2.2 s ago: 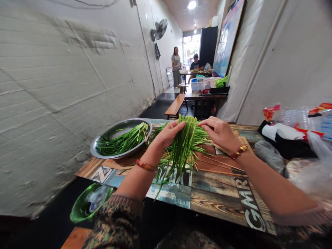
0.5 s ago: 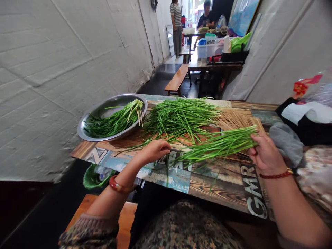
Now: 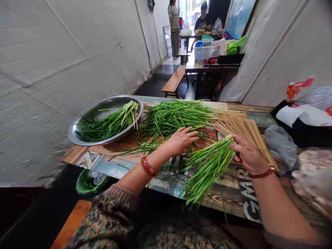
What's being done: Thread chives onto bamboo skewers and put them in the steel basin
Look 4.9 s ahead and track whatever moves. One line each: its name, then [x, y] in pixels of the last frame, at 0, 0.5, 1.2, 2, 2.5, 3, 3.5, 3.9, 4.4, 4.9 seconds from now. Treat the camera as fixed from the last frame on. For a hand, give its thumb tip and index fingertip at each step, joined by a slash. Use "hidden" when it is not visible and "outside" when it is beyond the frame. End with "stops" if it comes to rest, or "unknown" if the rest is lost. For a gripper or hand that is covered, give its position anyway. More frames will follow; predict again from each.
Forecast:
skewered bunch of chives: [212, 163] [200, 154] [185, 161] [187, 156] stops
single chive stalk: hidden hidden [189, 131] [195, 132] [198, 134] stops
left hand: [189, 149]/[200, 139] [188, 125]/[188, 125] [180, 131]/[188, 127] [193, 136]/[195, 135] [197, 136]/[198, 137] [196, 135]/[198, 136] [195, 135]/[199, 135] [196, 134]/[199, 135] [196, 135]/[199, 135] [197, 137]/[198, 138]
right hand: [228, 144]/[224, 141] [224, 139]/[220, 137] [201, 143]/[197, 140] [203, 140]/[199, 137] [203, 141]/[200, 136] [203, 142]/[199, 135] [203, 142]/[198, 134] [203, 142]/[198, 135] [204, 142]/[202, 131] [204, 143]/[202, 132]

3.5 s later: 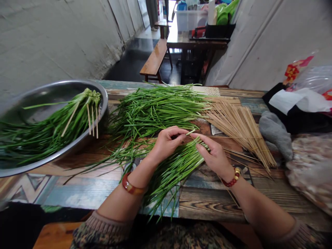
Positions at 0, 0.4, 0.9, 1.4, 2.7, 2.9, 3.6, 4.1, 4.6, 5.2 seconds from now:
single chive stalk: [188, 133] [189, 133] [190, 134] [190, 136] [178, 137] [178, 138] [185, 136] [185, 136] [187, 138] [189, 139]
left hand: [187, 136]/[191, 135] [187, 136]/[191, 136] [188, 136]/[191, 136] [188, 138]/[190, 139] [175, 130]/[179, 131] [178, 137]/[180, 137] [182, 136]/[184, 136] [177, 133]/[183, 132] [183, 138]/[187, 138] [187, 139]/[189, 139]
right hand: [197, 145]/[190, 135] [197, 145]/[190, 135] [198, 145]/[194, 130] [198, 146]/[194, 132] [195, 148]/[193, 145] [195, 147]/[193, 145] [194, 146]/[190, 140] stops

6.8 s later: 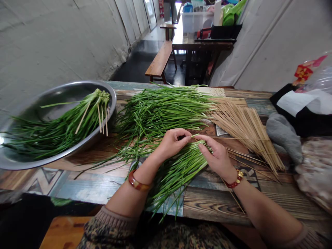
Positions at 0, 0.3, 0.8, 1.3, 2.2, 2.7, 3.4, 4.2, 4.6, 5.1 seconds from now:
skewered bunch of chives: [182, 168] [181, 168] [182, 168] [182, 168] [182, 168] [181, 167] [175, 156] [118, 189] [92, 203] [96, 210]
left hand: [191, 138]/[193, 141] [190, 138]/[193, 141] [190, 139]/[193, 142] [190, 138]/[193, 141] [192, 138]/[193, 140] [195, 141]/[197, 142] [186, 126]/[183, 122] unknown
right hand: [200, 145]/[195, 138] [200, 145]/[195, 139] [200, 145]/[196, 139] [201, 145]/[195, 139] [201, 145]/[196, 137] [200, 144]/[199, 136] [207, 135]/[203, 138] unknown

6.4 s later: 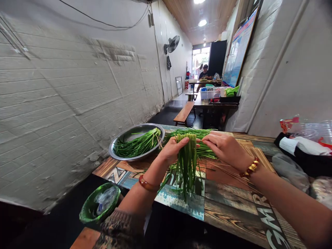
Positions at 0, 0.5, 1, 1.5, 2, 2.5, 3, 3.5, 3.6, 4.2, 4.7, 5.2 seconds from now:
skewered bunch of chives: [187, 159] [193, 162] [199, 161] [195, 155] [204, 119] [217, 110] [164, 112] [128, 127] [136, 143] [142, 139] [140, 138] [146, 139]
left hand: [190, 139]/[197, 138] [198, 142]/[203, 136] [200, 144]/[205, 136] [193, 140]/[197, 139] [191, 156]/[189, 151] [185, 148]/[184, 139] [159, 148]/[154, 142] [125, 161]/[125, 158] [126, 162]/[128, 158] [148, 138]/[144, 129] [154, 140]/[156, 133] [135, 148]/[136, 142]
right hand: [204, 142]/[203, 145] [210, 145]/[208, 150] [212, 144]/[211, 149] [206, 137]/[205, 142] [224, 105]/[222, 110] [238, 95]/[236, 101] [187, 104]/[186, 107] [141, 122]/[140, 121] [143, 129]/[144, 128] [152, 145]/[152, 139] [152, 142]/[150, 141] [188, 169]/[184, 167]

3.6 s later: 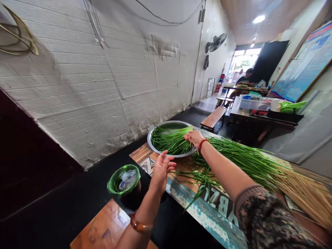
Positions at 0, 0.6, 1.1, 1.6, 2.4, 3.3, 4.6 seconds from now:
skewered bunch of chives: [175, 138] [181, 135] [178, 134] [181, 134] stops
bamboo skewer: hidden hidden hidden hidden hidden [275, 200] outside
loose chive scraps: [203, 180] [203, 180] [203, 180] [203, 180] [215, 171] [210, 167] [210, 167]
left hand: [170, 156]/[167, 152] [185, 136]/[182, 125] [190, 139]/[191, 132] [182, 145]/[181, 138] [188, 198]/[183, 185] [242, 188]/[243, 185] [233, 176]/[232, 172]
right hand: [185, 125]/[185, 125] [190, 145]/[189, 138] [192, 142]/[190, 140] [240, 191]/[232, 186] [236, 182]/[229, 180] [286, 209]/[283, 211] [285, 195]/[270, 186]

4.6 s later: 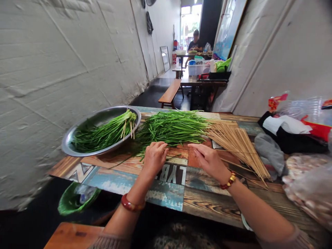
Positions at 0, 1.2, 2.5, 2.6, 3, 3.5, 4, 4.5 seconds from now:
bamboo skewer: [223, 151] [214, 176] [216, 181] [215, 179] stops
single chive stalk: hidden [201, 132] [193, 142] [192, 142] [192, 145] stops
left hand: [167, 149]/[168, 146] [201, 133]/[200, 133] [194, 143]/[194, 146] [193, 143]/[194, 146] [191, 146]/[194, 147] stops
right hand: [195, 150]/[188, 146] [207, 140]/[206, 144] [199, 147]/[194, 146] [197, 149]/[193, 147] [196, 151]/[192, 149] [196, 151]/[191, 149] [196, 151]/[191, 148] [197, 150]/[196, 141]

